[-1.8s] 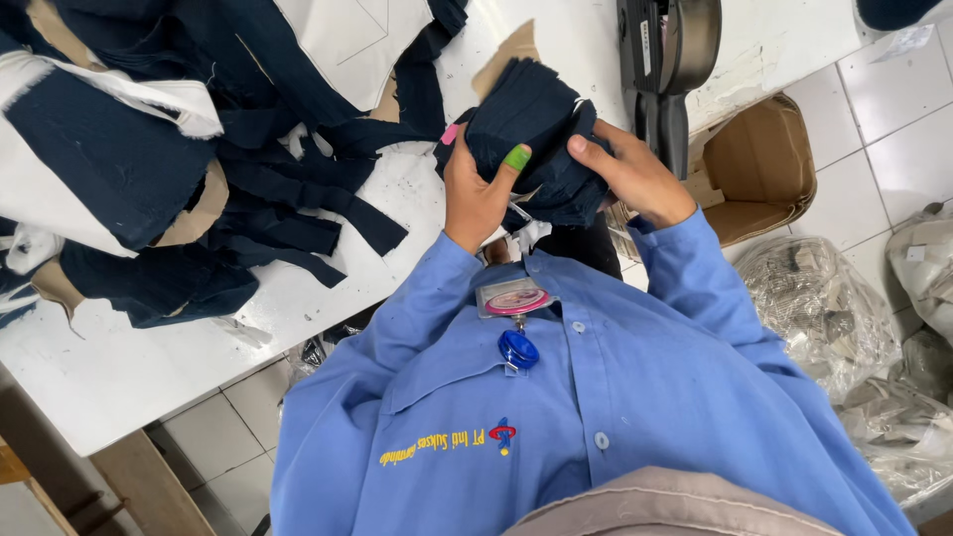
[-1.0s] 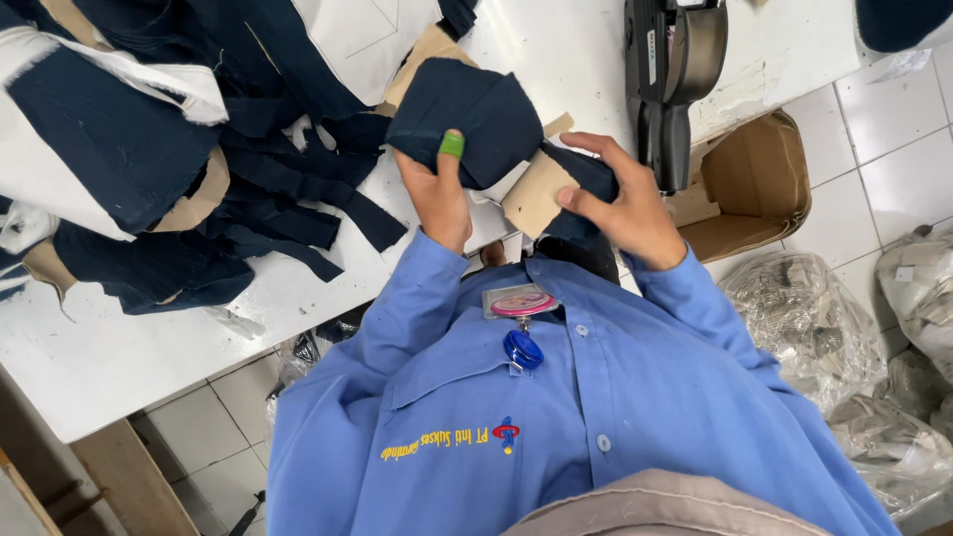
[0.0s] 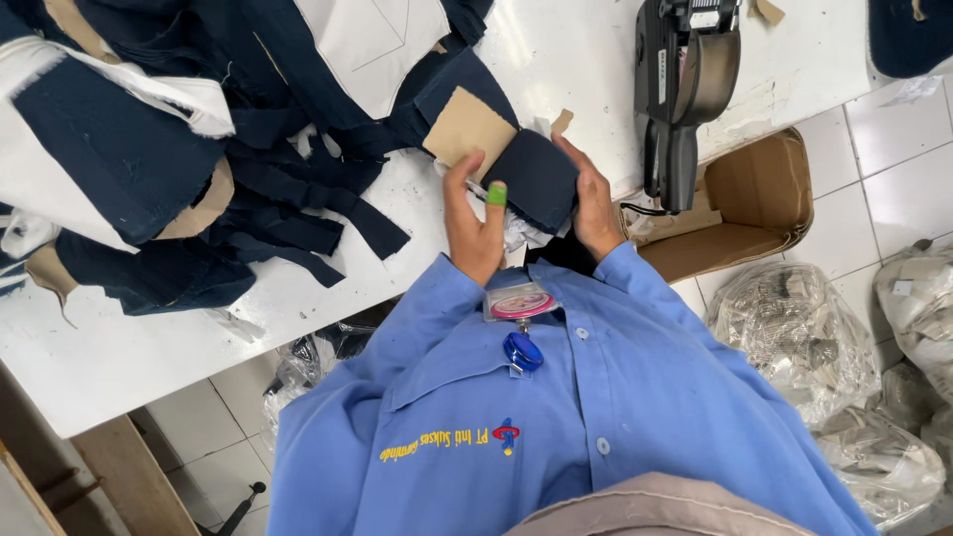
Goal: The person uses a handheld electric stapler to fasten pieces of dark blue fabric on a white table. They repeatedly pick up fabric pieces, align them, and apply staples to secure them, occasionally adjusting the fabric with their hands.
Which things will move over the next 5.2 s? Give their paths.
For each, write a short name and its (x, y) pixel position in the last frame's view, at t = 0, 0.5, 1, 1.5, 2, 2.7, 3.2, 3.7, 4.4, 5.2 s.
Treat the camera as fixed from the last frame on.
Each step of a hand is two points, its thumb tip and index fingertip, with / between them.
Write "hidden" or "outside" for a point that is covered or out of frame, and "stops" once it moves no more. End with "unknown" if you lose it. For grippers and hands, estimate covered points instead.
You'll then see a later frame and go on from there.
stack of dark blue fabric pieces: (506, 156) (513, 146) (514, 147) (515, 142) (519, 143) (521, 143) (527, 138) (521, 143) (536, 151) (533, 147)
black handheld label gun: (683, 83) (683, 83) (673, 168) (623, 237) (645, 249) (648, 246) (624, 238) (642, 255) (681, 148) (681, 148)
left hand: (498, 192)/(478, 160) (552, 199)/(519, 165) (534, 186)/(555, 166) (533, 195)/(554, 179) (539, 183)/(559, 183) (545, 198)/(565, 184) (552, 189)/(570, 184) (552, 197)/(567, 187) (551, 208)/(567, 192) (548, 212)/(558, 196)
right hand: (594, 179)/(559, 145) (585, 185)/(600, 144) (662, 259)/(681, 245) (618, 319)/(631, 300) (616, 291)/(639, 277) (617, 309)/(643, 267) (613, 295)/(632, 268) (626, 314)/(648, 281) (657, 207)/(742, 145) (616, 198)/(609, 201)

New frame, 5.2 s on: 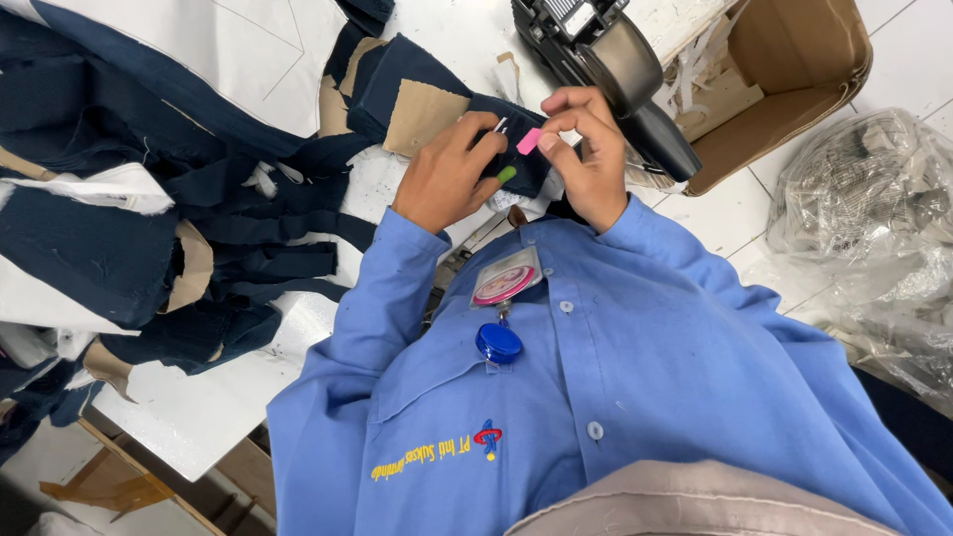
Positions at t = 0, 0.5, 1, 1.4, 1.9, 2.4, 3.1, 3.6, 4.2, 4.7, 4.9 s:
black handheld label gun: (603, 67) (603, 67) (603, 67) (603, 67) (633, 119) (611, 184) (602, 170) (621, 180) (626, 183) (608, 175) (608, 183)
left hand: (498, 176)/(496, 158) (497, 181)/(494, 154) (397, 123)/(418, 107) (493, 171)/(496, 146) (487, 149)/(506, 136) (486, 152)/(501, 133) (483, 145)/(512, 136) (502, 153)/(514, 136) (506, 153)/(518, 139) (499, 153)/(522, 141) (485, 148)/(521, 137)
right hand: (547, 143)/(543, 148) (516, 149)/(529, 152) (504, 153)/(518, 113) (598, 123)/(658, 52) (645, 210)/(663, 173) (600, 247)/(622, 217) (617, 244)/(620, 203) (614, 243)/(636, 220) (615, 245)/(636, 217) (620, 240)/(630, 222) (615, 250)/(622, 212)

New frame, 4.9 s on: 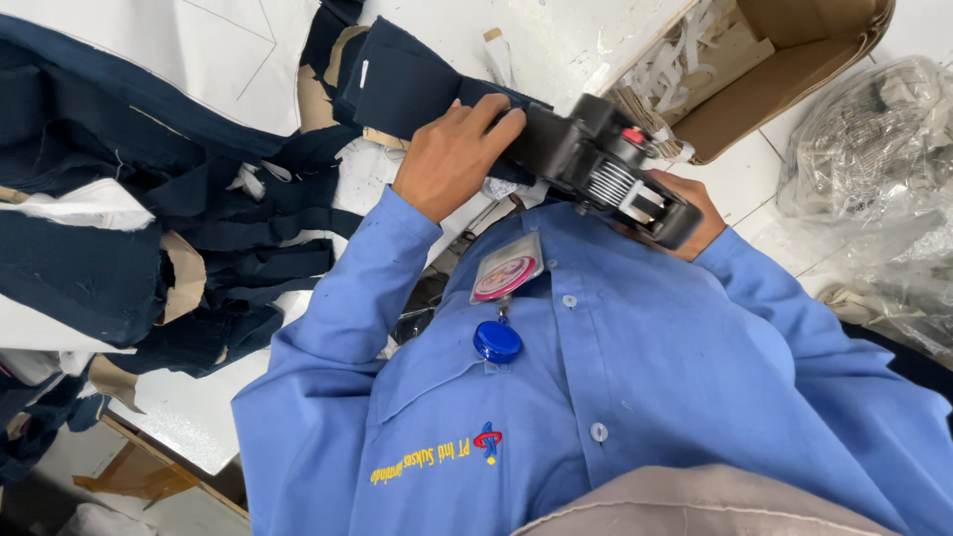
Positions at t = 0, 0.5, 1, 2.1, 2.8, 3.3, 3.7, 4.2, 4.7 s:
stack of dark blue fabric pieces: (439, 97) (448, 95) (455, 97) (456, 95) (461, 98) stops
black handheld label gun: (608, 167) (621, 165) (613, 163) (636, 159) (613, 23) (597, 21) stops
left hand: (474, 138)/(512, 125) (500, 143)/(516, 138) (504, 140)/(531, 126) (505, 138)/(527, 131) (498, 151)/(501, 135) (519, 151)/(509, 136) (511, 154)/(512, 134) (508, 154)/(518, 141) (510, 144)/(522, 136)
right hand: (616, 238)/(622, 198) (635, 235)/(648, 206) (617, 232)/(644, 211) (640, 222)/(672, 213) (634, 112)/(682, 60) (534, 138)/(543, 140) (529, 143)/(570, 124) (550, 129)/(546, 124) (555, 134)/(552, 131)

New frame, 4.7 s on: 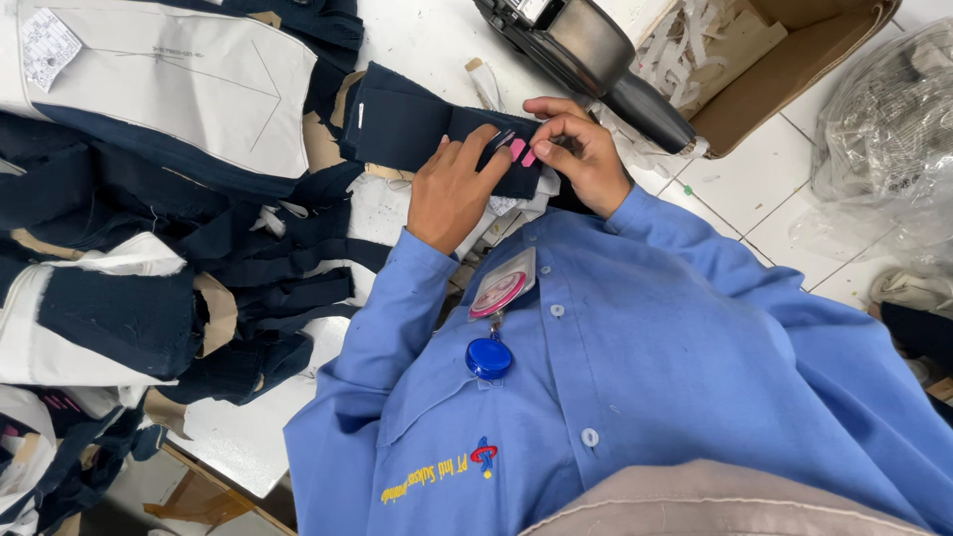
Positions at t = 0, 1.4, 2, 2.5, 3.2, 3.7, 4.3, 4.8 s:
stack of dark blue fabric pieces: (447, 131) (399, 160) (420, 142) (431, 140) stops
small pink sticker label: hidden (369, 203) (519, 133) (533, 131) (509, 82) (504, 97) (509, 90) (508, 99)
left hand: (496, 168)/(505, 159) (383, 226)/(371, 218) (496, 197)/(482, 174) (489, 180)/(492, 175) (504, 208)/(487, 182) (483, 180)/(484, 166) (510, 226)/(474, 174) (479, 189)/(476, 164)
right hand: (535, 154)/(533, 151) (484, 163)/(470, 152) (548, 138)/(533, 143) (566, 132)/(547, 141) (538, 135)/(527, 98) (532, 132)/(520, 106) stops

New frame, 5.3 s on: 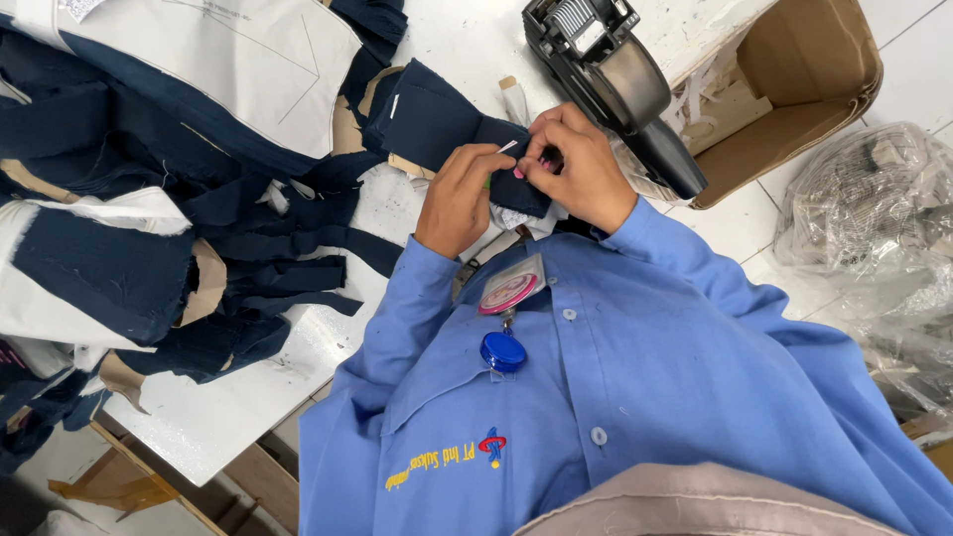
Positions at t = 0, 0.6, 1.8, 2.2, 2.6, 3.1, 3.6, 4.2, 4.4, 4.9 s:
stack of dark blue fabric pieces: (469, 140) (456, 147) (444, 175) (439, 180) (442, 182) (430, 175) (434, 176) (435, 174) (446, 178) (443, 180)
black handheld label gun: (608, 79) (608, 79) (608, 79) (608, 79) (619, 100) (568, 201) (588, 204) (628, 201) (632, 208) (646, 204)
left hand: (487, 180)/(517, 170) (376, 168)/(336, 162) (429, 224)/(466, 261) (465, 208)/(450, 184) (460, 199)/(463, 195) (445, 213)/(459, 185) (448, 208)/(467, 191) (454, 207)/(474, 186) (486, 216)/(493, 199) (480, 206)/(488, 193)
right hand: (527, 173)/(533, 164) (518, 165)/(526, 112) (465, 173)/(465, 140) (571, 156)/(634, 62) (632, 194)/(655, 170) (598, 296)/(580, 248) (624, 296)/(624, 291) (693, 226)/(666, 222) (643, 307)/(644, 278) (664, 312)/(663, 254)

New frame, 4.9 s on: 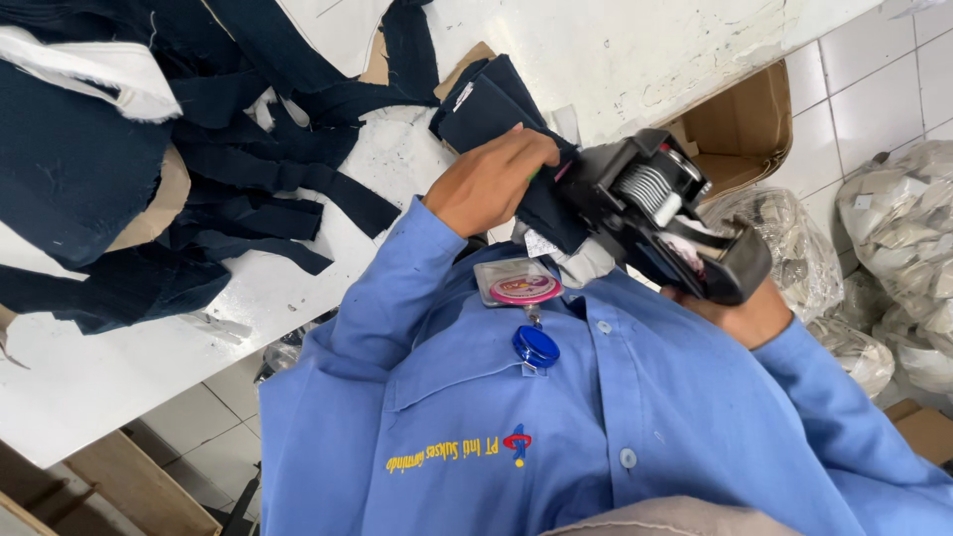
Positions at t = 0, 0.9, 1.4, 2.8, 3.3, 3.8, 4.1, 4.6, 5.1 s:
stack of dark blue fabric pieces: (509, 140) (518, 143) (525, 146) (535, 147) (539, 143) (544, 158) (527, 141) (530, 131) (500, 132)
black handheld label gun: (663, 211) (670, 241) (658, 226) (670, 244) (674, 251) (693, 124) (653, 36) stops
left hand: (544, 178)/(555, 165) (559, 188)/(572, 178) (559, 198)/(575, 188) (573, 216)/(584, 189) (574, 190)/(587, 186) (483, 141)/(508, 124) (485, 139)/(483, 90) (459, 142)/(431, 79) (471, 166)/(508, 159)
right hand: (665, 316)/(673, 262) (655, 309)/(671, 268) (665, 304)/(689, 270) (694, 305)/(693, 273) (713, 311)/(703, 281) (676, 215)/(721, 244) (652, 119)/(757, 38) (583, 214)/(592, 126) (514, 189)/(514, 204)

